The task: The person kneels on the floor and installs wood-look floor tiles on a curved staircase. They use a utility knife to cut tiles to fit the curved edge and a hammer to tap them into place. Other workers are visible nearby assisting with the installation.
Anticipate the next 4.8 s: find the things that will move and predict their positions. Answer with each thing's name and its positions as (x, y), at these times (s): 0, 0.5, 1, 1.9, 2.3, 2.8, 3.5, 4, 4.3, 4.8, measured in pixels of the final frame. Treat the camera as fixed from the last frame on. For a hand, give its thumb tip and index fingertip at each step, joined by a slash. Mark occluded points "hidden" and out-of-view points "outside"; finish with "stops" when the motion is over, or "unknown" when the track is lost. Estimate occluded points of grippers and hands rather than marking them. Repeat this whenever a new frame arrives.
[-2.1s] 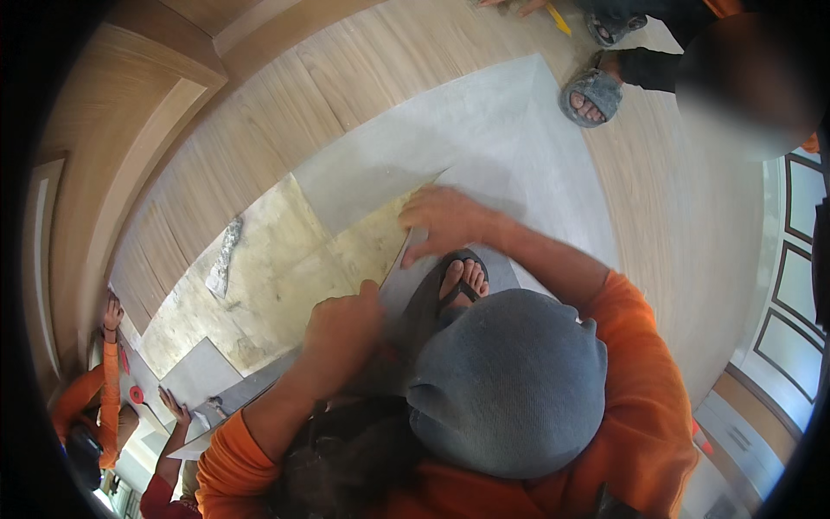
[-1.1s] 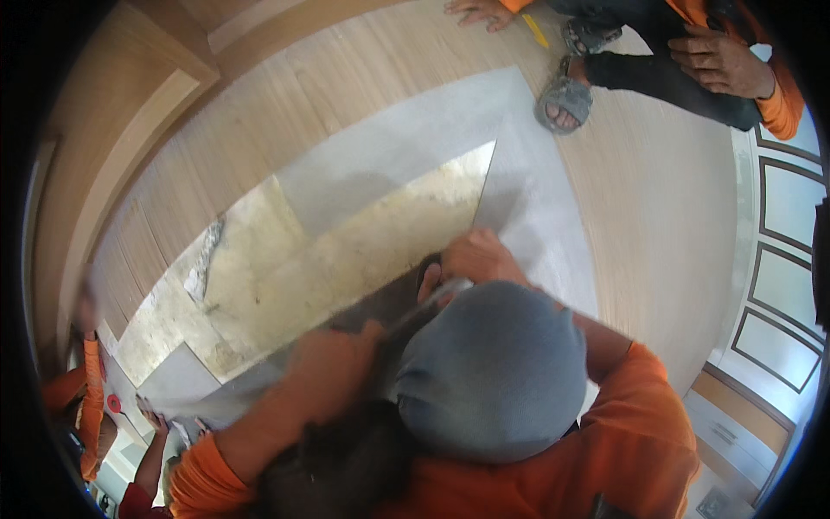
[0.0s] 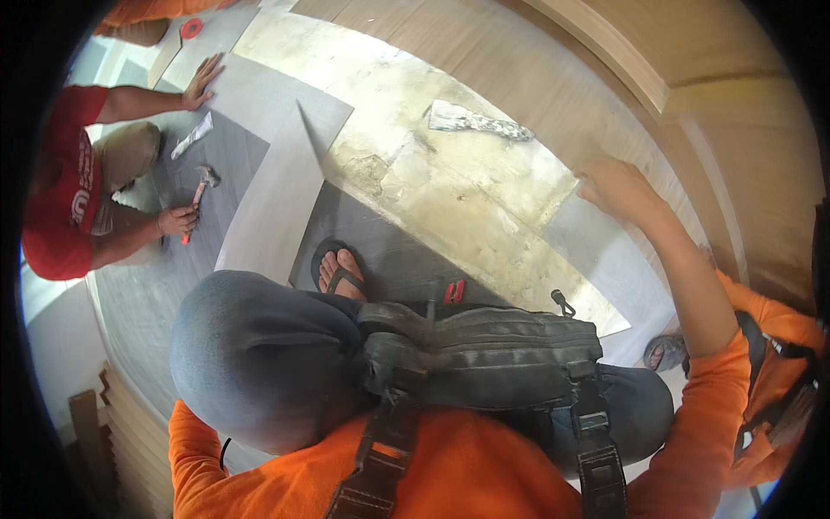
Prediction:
light gray vinyl plank: (275, 208) (233, 265) (229, 306) stops
paint-crusted putty knife: (477, 122) (492, 121) (632, 261) (636, 333) (643, 319) (658, 263) (624, 215) (567, 89) (535, 130) (461, 120)
left hand: (221, 301)/(222, 307) (264, 296)/(264, 293) (370, 183)/(386, 170) (455, 200)/(466, 189) (445, 202)/(458, 192) (430, 206)/(444, 194) (366, 198)/(371, 188) (365, 215)/(366, 182) (377, 219)/(374, 181) (369, 219)/(361, 179)
right hand: (585, 194)/(582, 176) (521, 144)/(514, 119) (609, 267)/(614, 256) (618, 314)/(621, 312) (629, 305)/(624, 306) (638, 243)/(638, 242) (600, 215)/(602, 216) (543, 117)/(574, 138) (509, 128)/(518, 115) (456, 137)/(461, 127)

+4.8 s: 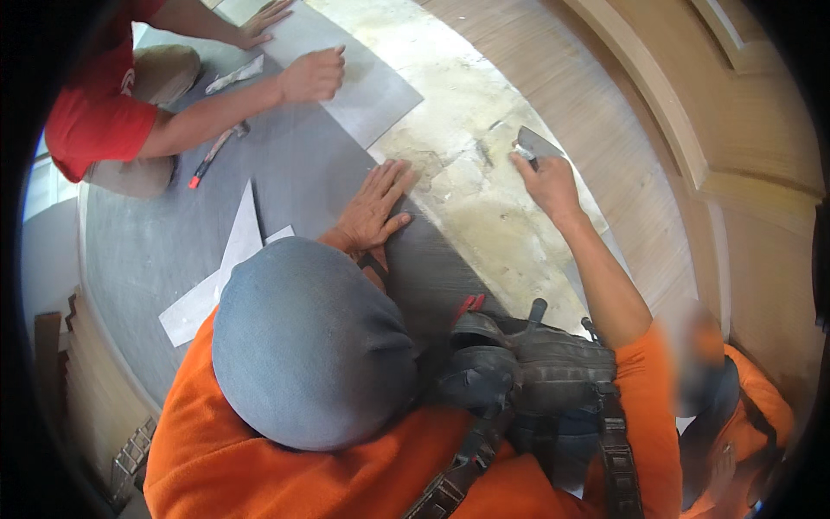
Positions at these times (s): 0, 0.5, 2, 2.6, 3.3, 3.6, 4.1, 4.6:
paint-crusted putty knife: (530, 151) (448, 189) (484, 90) (483, 148) (435, 98) (436, 98) (440, 93) (522, 210)
left hand: (405, 215)/(407, 173) (333, 212)/(311, 184) (334, 204)/(314, 179) (330, 204)/(311, 178) (388, 202)/(396, 179) stops
right hand: (516, 163)/(522, 154) (437, 206)/(431, 186) (466, 109)/(480, 113) (480, 148)/(487, 168) (430, 103)/(438, 119) (432, 105)/(436, 117) (440, 101)/(447, 118) (521, 225)/(531, 211)

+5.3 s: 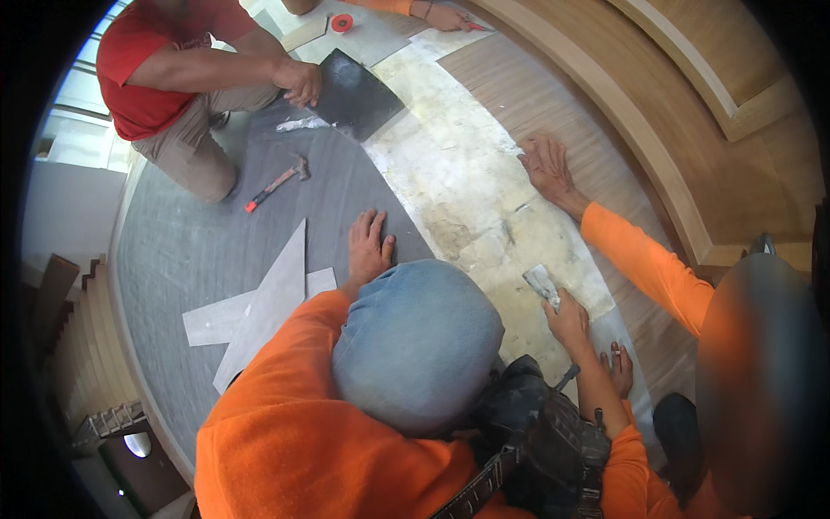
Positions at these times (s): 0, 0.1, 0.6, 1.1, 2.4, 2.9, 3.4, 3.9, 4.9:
left hand: (391, 238)/(383, 214) (391, 239)/(382, 214) (392, 239)/(384, 215) (393, 240)/(383, 216) (393, 237)/(384, 212) (393, 238)/(384, 213) (393, 238)/(384, 213) (393, 239)/(384, 214) (464, 216)/(472, 187)

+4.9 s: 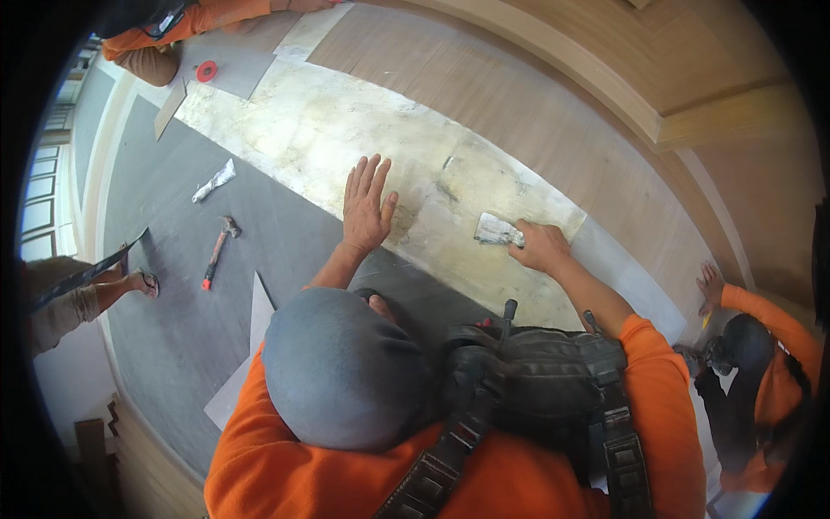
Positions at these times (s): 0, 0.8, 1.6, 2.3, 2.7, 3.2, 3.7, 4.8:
paint-crusted putty knife: (506, 234) (509, 220) (496, 211) (495, 212) (488, 215) (487, 211) (498, 218) (527, 244)
red utility knife: (485, 324) (485, 324) (485, 324) (485, 324) (485, 324) (485, 324) (485, 324) (508, 257)
left hand: (393, 199)/(387, 167) (419, 174)/(427, 165) (426, 71)/(430, 84) (425, 58)/(424, 67) (423, 54)/(405, 60) (432, 45)/(418, 55) (427, 73)/(416, 64) (477, 242)/(466, 250)
right hand: (513, 247)/(520, 231) (510, 237)/(518, 225) (505, 224)/(515, 216) (500, 226)/(510, 219) (494, 228)/(504, 221) (492, 225)/(504, 219) (500, 232)/(511, 226) (528, 273)/(525, 254)

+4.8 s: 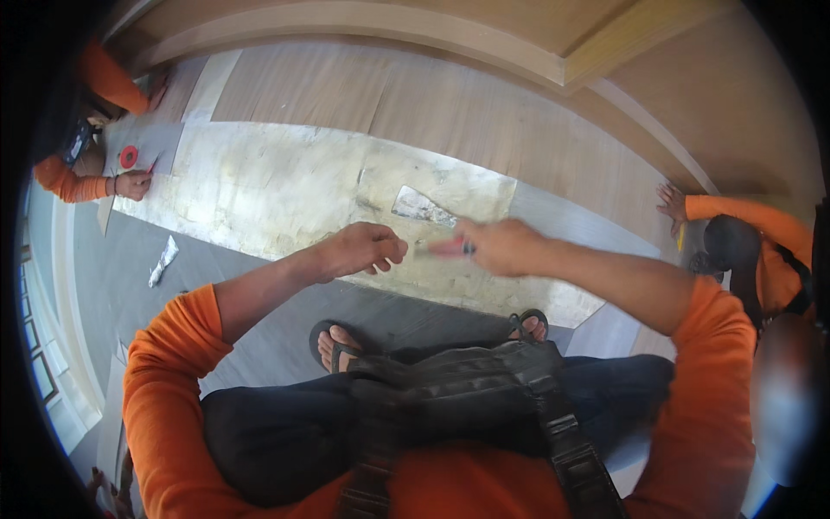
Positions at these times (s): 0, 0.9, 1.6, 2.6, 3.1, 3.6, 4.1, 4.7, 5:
red utility knife: (447, 247) (451, 193) (452, 178) (451, 165) (462, 156) (480, 158) (486, 167) (461, 163) (463, 160)
left hand: (405, 243)/(401, 254) (440, 140)/(477, 173) (429, 129)/(475, 165) (424, 117)/(470, 145) (440, 111)/(469, 143) (465, 137)/(472, 142) (430, 113)/(440, 115) (407, 108)/(418, 116) (402, 103)/(412, 112)
right hand: (471, 256)/(463, 239) (462, 215)/(474, 198) (466, 204)/(471, 180) (464, 187)/(462, 169) (471, 166)/(477, 165) (491, 166)/(490, 166) (492, 171)/(485, 173) (471, 171)/(461, 164) (488, 158)/(462, 159)

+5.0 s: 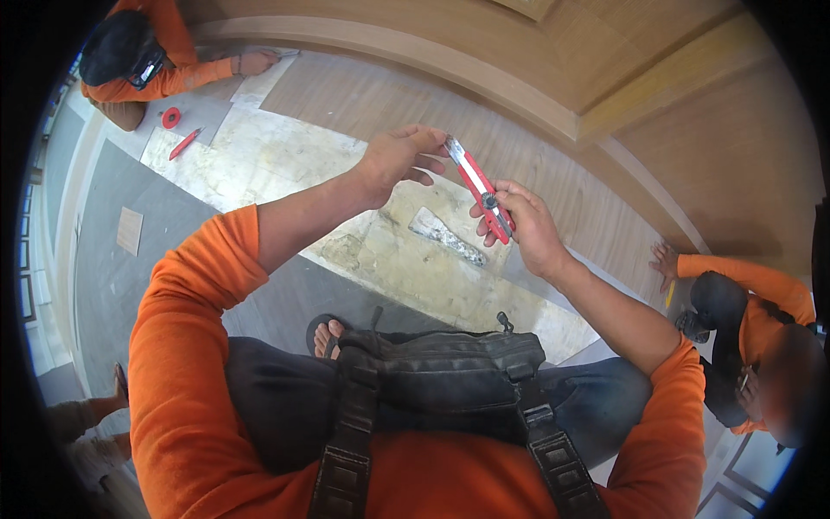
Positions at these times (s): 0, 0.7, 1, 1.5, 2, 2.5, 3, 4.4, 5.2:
red utility knife: (480, 189) (487, 176) (493, 170) (497, 196) (501, 130) (465, 149) (481, 128) (458, 99) (466, 87)
left hand: (439, 133)/(445, 142) (438, 135)/(450, 137) (441, 137)/(458, 138) (425, 178)/(422, 184) (455, 180)/(442, 149) (445, 147)/(449, 145) (466, 114)/(482, 118) (432, 194)/(434, 165) (292, 356)/(292, 331)
right hand: (500, 191)/(479, 189) (498, 197)/(497, 175) (511, 196)/(517, 169) (503, 206)/(503, 195) (501, 140)/(506, 128) (467, 148)/(468, 146) (485, 134)/(496, 131) (478, 108)/(463, 99) (483, 97)/(475, 87)

